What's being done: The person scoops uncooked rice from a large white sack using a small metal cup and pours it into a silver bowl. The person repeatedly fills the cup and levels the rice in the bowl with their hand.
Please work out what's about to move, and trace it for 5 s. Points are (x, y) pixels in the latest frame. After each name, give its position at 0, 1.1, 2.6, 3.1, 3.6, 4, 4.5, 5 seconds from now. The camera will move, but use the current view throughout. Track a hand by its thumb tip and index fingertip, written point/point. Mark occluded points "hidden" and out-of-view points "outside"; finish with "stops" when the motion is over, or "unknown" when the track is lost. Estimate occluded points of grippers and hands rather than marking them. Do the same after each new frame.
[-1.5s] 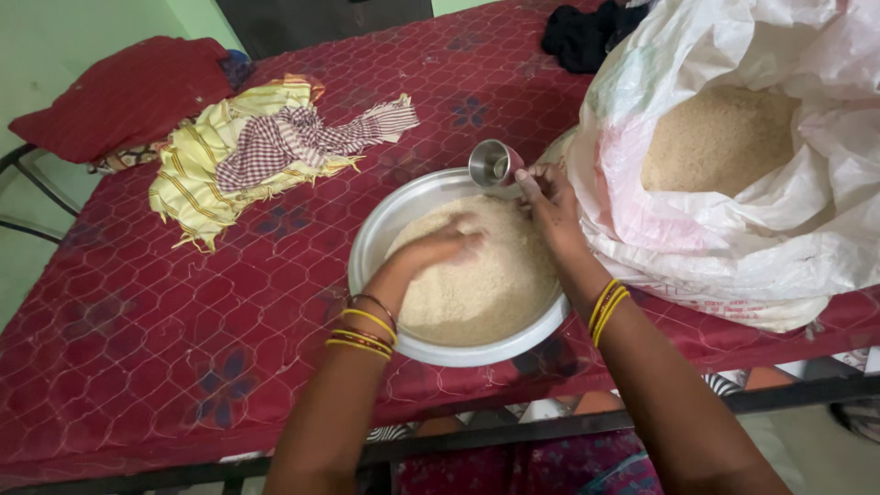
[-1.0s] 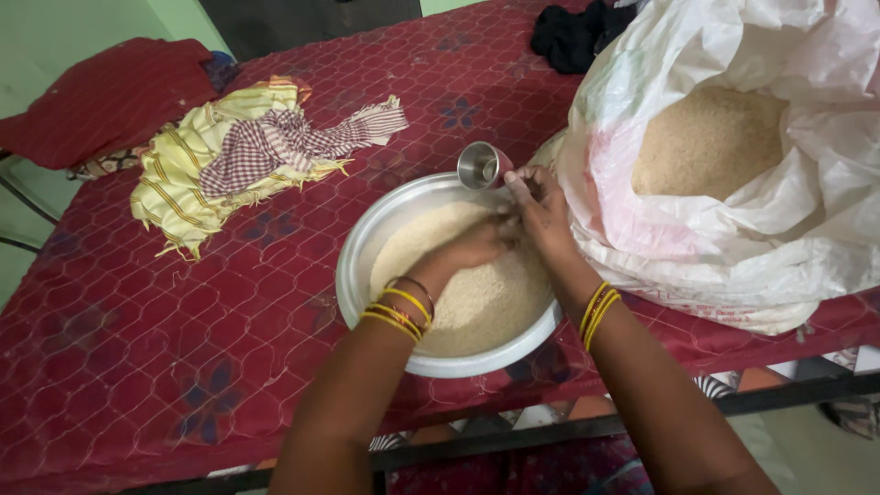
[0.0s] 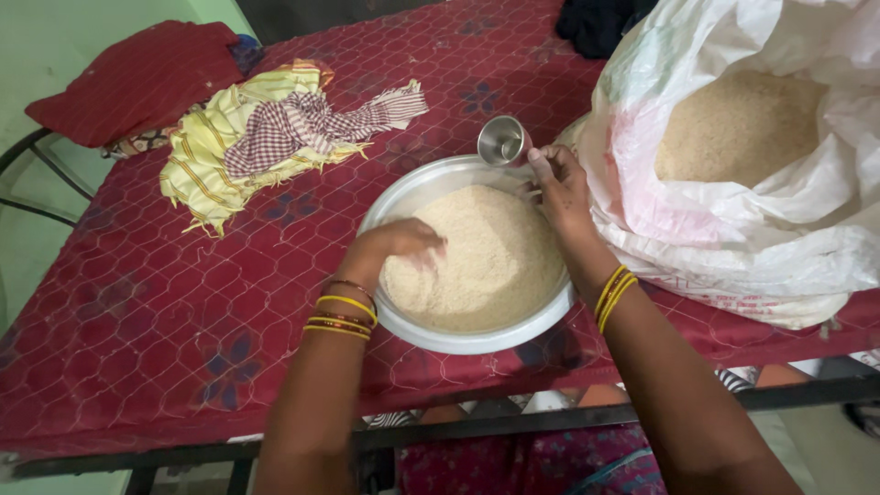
small maroon metal cup: (505, 142) (503, 144) hidden (661, 176) (686, 143) (779, 98) (835, 27) (523, 149)
left hand: (443, 244)/(441, 256) (449, 230)/(431, 207) (461, 239)/(465, 203) (453, 238)/(458, 203) (445, 237)/(448, 203) (440, 227)/(434, 194) (426, 215)/(414, 193) (402, 196)/(403, 188)
right hand: (535, 154)/(532, 158) (534, 154)/(532, 159) (745, 148)/(734, 140) (659, 162)/(652, 176) (731, 145)/(714, 150) (853, 90)/(821, 104) outside (575, 131)/(560, 148)

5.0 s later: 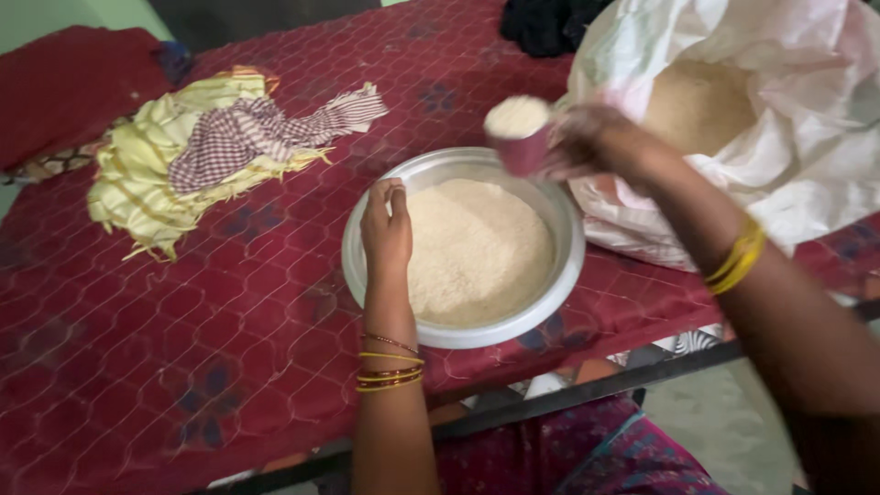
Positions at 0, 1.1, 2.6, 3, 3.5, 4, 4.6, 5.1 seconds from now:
small maroon metal cup: (518, 135) (456, 222) (488, 179) (482, 190) (480, 193) (485, 185) (490, 167) (494, 158)
left hand: (397, 190)/(395, 183) (426, 204)/(427, 209) (475, 237)/(481, 225) (466, 281)/(467, 278) (453, 308)/(459, 299) (389, 289)/(377, 304) (510, 282)/(517, 290) (460, 211)/(433, 180)
right hand: (568, 114)/(552, 132) (480, 210)/(474, 203) (502, 181)/(510, 175) (497, 189)/(503, 179) (496, 190)/(502, 188) (502, 181)/(506, 176) (514, 167)/(516, 168) (522, 159)/(519, 162)

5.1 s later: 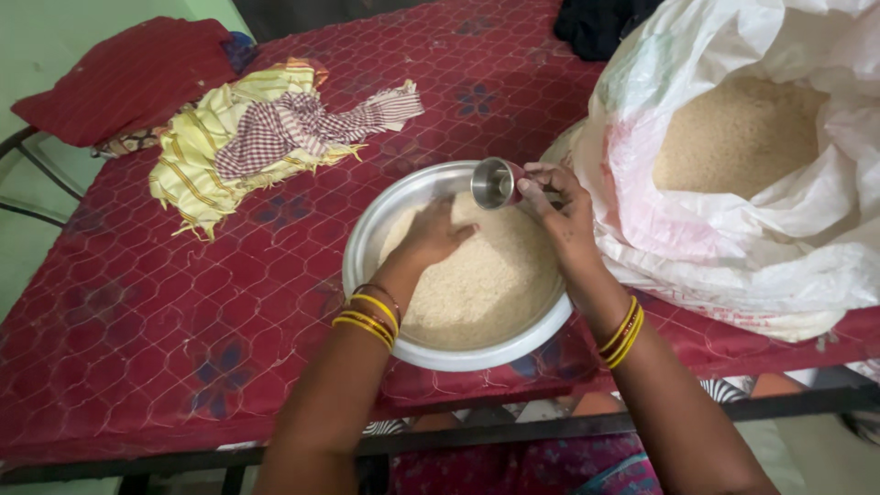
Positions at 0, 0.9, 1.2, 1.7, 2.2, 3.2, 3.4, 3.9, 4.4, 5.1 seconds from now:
small maroon metal cup: (496, 183) (496, 184) (493, 187) (493, 187) (491, 186) (755, 120) (716, 156) (677, 178) (660, 182) (752, 143)
left hand: (472, 228)/(449, 193) (435, 281)/(434, 286) (472, 269)/(477, 263) (447, 305)/(437, 328) (478, 273)/(477, 257) (453, 255)/(462, 243) (452, 255)/(460, 241) (462, 262)/(459, 244) (455, 263)/(454, 249) (451, 256)/(446, 244)
right hand: (525, 187)/(523, 189) (523, 183)/(523, 186) (519, 184)/(521, 185) (522, 184)/(520, 184) (517, 183)/(520, 185) (823, 113)/(814, 114) (731, 139)/(748, 131) (672, 174)/(676, 173) (682, 168)/(676, 176) (800, 136)/(790, 147)

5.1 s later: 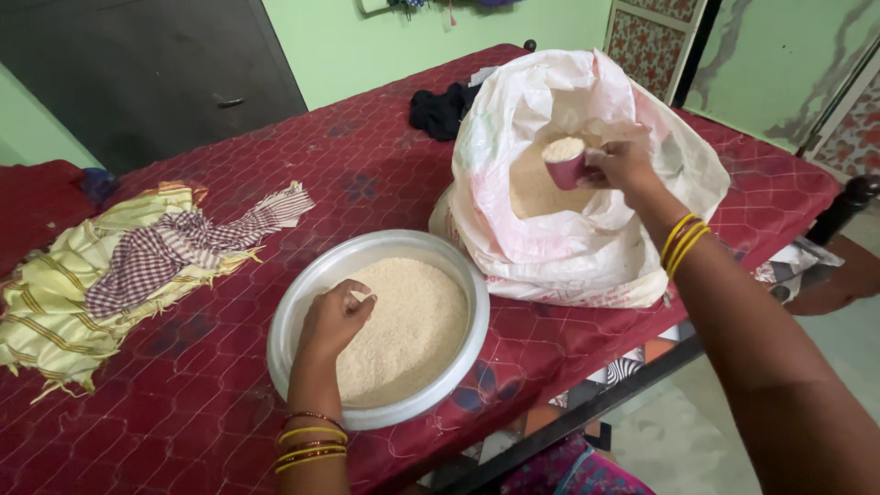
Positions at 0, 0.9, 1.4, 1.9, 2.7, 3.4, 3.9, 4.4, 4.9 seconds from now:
small maroon metal cup: (565, 162) (409, 226) (379, 267) (373, 273) (365, 258) (341, 278) (320, 274) (329, 275) (341, 286)
left hand: (373, 300)/(365, 293) (312, 276)/(319, 278) (326, 281)/(329, 285) (322, 279)/(330, 287) (326, 276)/(334, 282) (351, 285)/(331, 261) (335, 275)/(309, 258) (344, 277)/(315, 258) (337, 278)/(330, 266)
right hand: (589, 152)/(588, 160) (440, 201)/(434, 212) (397, 262)/(401, 266) (388, 266)/(393, 261) (388, 271)/(389, 256) (372, 295)/(361, 254) (369, 348)/(353, 328) (395, 308)/(372, 294) (368, 299)/(361, 279)

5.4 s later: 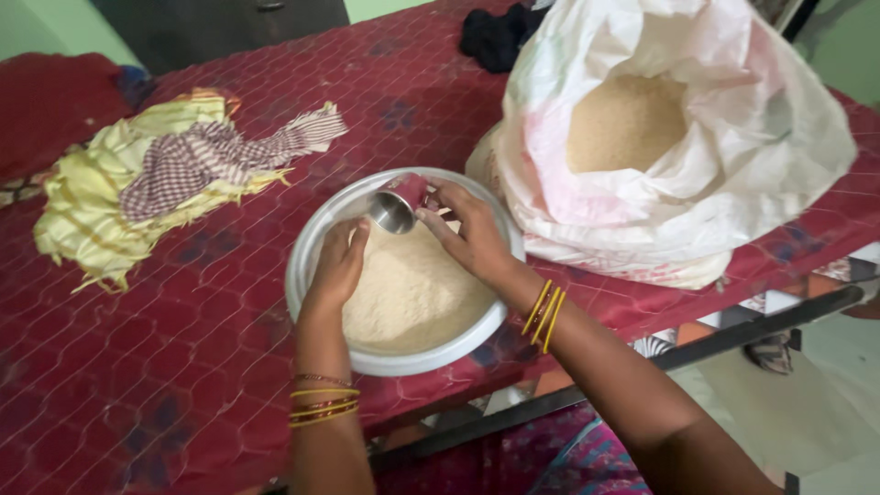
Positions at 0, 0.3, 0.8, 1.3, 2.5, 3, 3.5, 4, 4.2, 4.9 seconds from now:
small maroon metal cup: (399, 203) (597, 94) (588, 134) (574, 115) (568, 172) (569, 152) (598, 133) (659, 43) (562, 71) (415, 230)
left hand: (361, 226)/(359, 220) (372, 250)/(359, 240) (367, 248)/(355, 233) (374, 247)/(359, 232) (368, 247)/(354, 229) (369, 245)/(355, 226) (365, 249)/(355, 228) (370, 238)/(361, 221) (358, 230)/(355, 219) (358, 228)/(360, 225)
right hand: (422, 217)/(426, 183) (634, 125)/(636, 103) (593, 132)/(594, 123) (584, 129)/(581, 126) (570, 150)/(567, 164) (588, 130)/(587, 145) (635, 118)/(630, 132) outside/(708, 33) (617, 23)/(602, 53) (430, 207)/(431, 221)

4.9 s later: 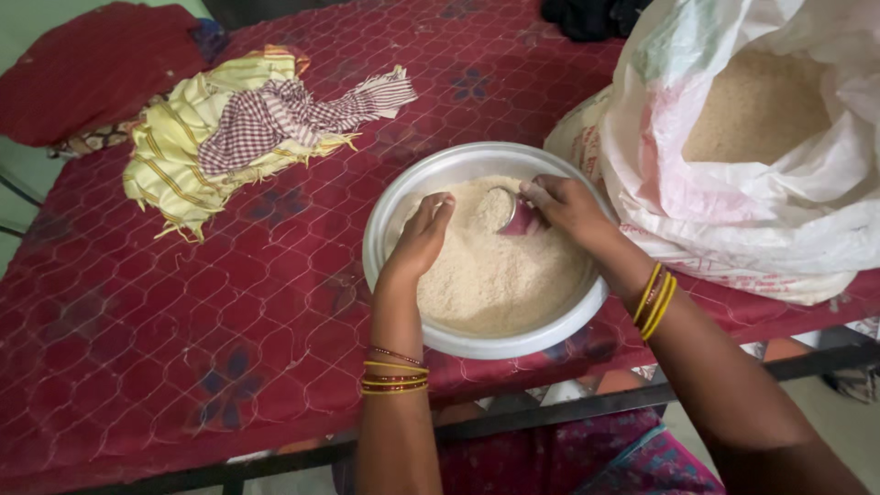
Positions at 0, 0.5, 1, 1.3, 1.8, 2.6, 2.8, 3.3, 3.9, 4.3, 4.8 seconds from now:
small maroon metal cup: (506, 212) (505, 204) (501, 217) (508, 197) (509, 197) (514, 177) (512, 179) (514, 183) (520, 174) stops
left hand: (447, 204)/(444, 200) (454, 206)/(449, 202) (456, 208)/(451, 203) (458, 207)/(454, 200) (459, 206)/(454, 198) (479, 209)/(503, 216) (472, 198)/(492, 196) (483, 202)/(503, 229) (463, 203)/(461, 210) (515, 221)/(537, 239) (544, 293)/(534, 242)
right hand: (527, 190)/(523, 205) (530, 189)/(529, 209) (523, 199)/(517, 208) (532, 190)/(523, 192) (523, 204)/(531, 200) (538, 181)/(544, 169) (535, 182)/(545, 186) (536, 180)/(541, 185) (543, 172)/(543, 172) stops

